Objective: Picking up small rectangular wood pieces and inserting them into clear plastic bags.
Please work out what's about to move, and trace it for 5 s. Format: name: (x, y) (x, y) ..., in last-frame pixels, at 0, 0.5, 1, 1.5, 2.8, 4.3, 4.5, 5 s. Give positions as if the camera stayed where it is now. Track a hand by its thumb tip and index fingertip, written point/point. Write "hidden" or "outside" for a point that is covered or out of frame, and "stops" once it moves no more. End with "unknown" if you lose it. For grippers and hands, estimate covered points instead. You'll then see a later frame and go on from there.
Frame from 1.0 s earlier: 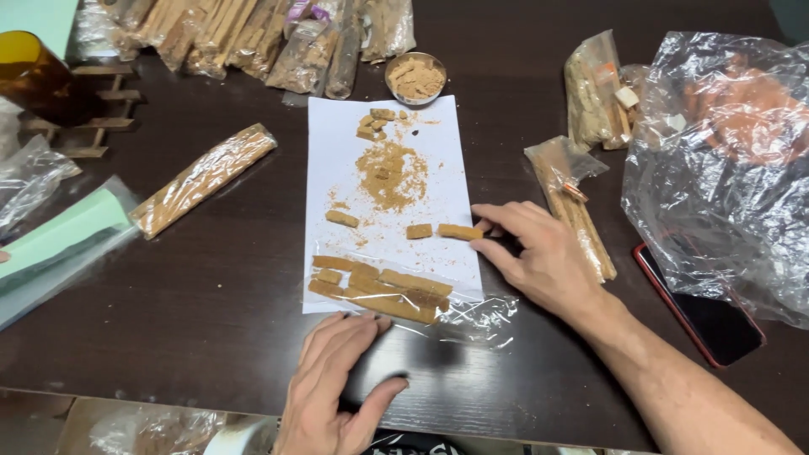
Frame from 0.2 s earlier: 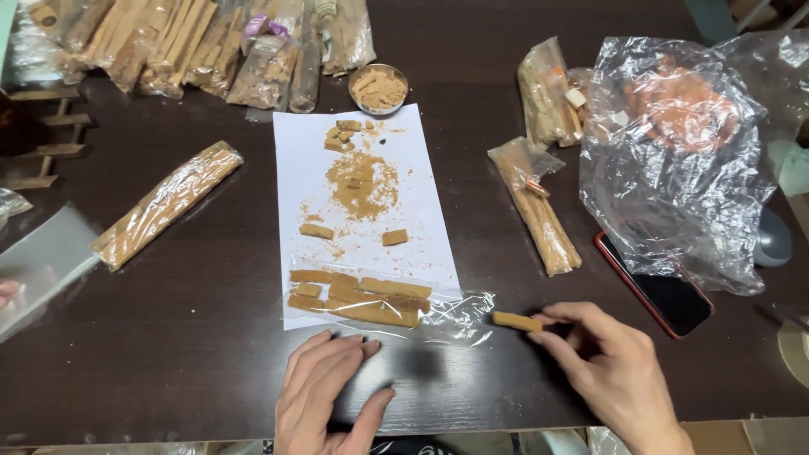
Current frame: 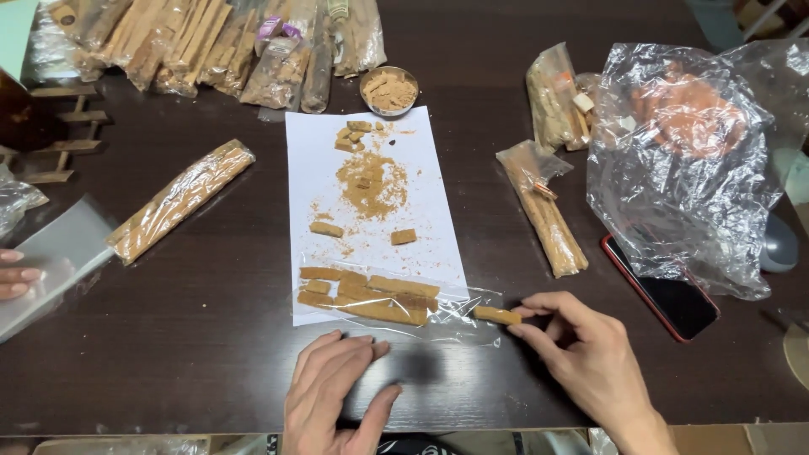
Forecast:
long small tan wood piece: (497, 316) (469, 309) (464, 310) hidden hidden (469, 309) (462, 314) (442, 316)
left hand: (400, 383)/(374, 352) (397, 388)/(382, 362) (439, 399)/(442, 372) (473, 372)/(466, 347) (367, 331)/(362, 311) (367, 339)/(360, 327) stops
right hand: (515, 331)/(521, 309) (488, 324)/(492, 282) (490, 333)/(495, 290) (460, 316)/(449, 317) (454, 324)/(445, 306) (490, 326)/(490, 311) (487, 328)/(486, 311) (464, 330)/(461, 312)

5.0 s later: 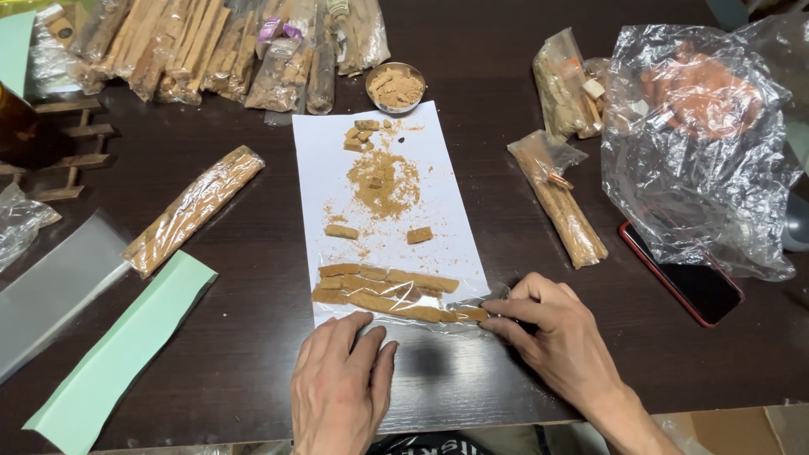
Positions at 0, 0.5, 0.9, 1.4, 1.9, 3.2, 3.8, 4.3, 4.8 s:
short brown rectangular wood piece: (418, 235) (418, 235) (418, 235) (429, 232) (537, 310) (471, 291) stops
small pale tan wood piece: (341, 231) (341, 231) (341, 231) (341, 231) (341, 231) (341, 231) (341, 231) (414, 298) (501, 378)
left hand: (391, 345)/(381, 331) (392, 344)/(382, 331) (393, 347)/(383, 334) (392, 347)/(382, 334) (394, 346)/(384, 332) (394, 349)/(383, 331) (384, 346)/(377, 327) (340, 236)/(363, 224) (508, 388)/(514, 318)
right hand: (487, 326)/(483, 308) (484, 317)/(483, 301) (519, 292)/(520, 269) (429, 240)/(426, 206) (542, 325)/(543, 313) (478, 301)/(472, 286) (509, 299)/(498, 273) (536, 311)/(540, 271) (535, 392)/(517, 378)

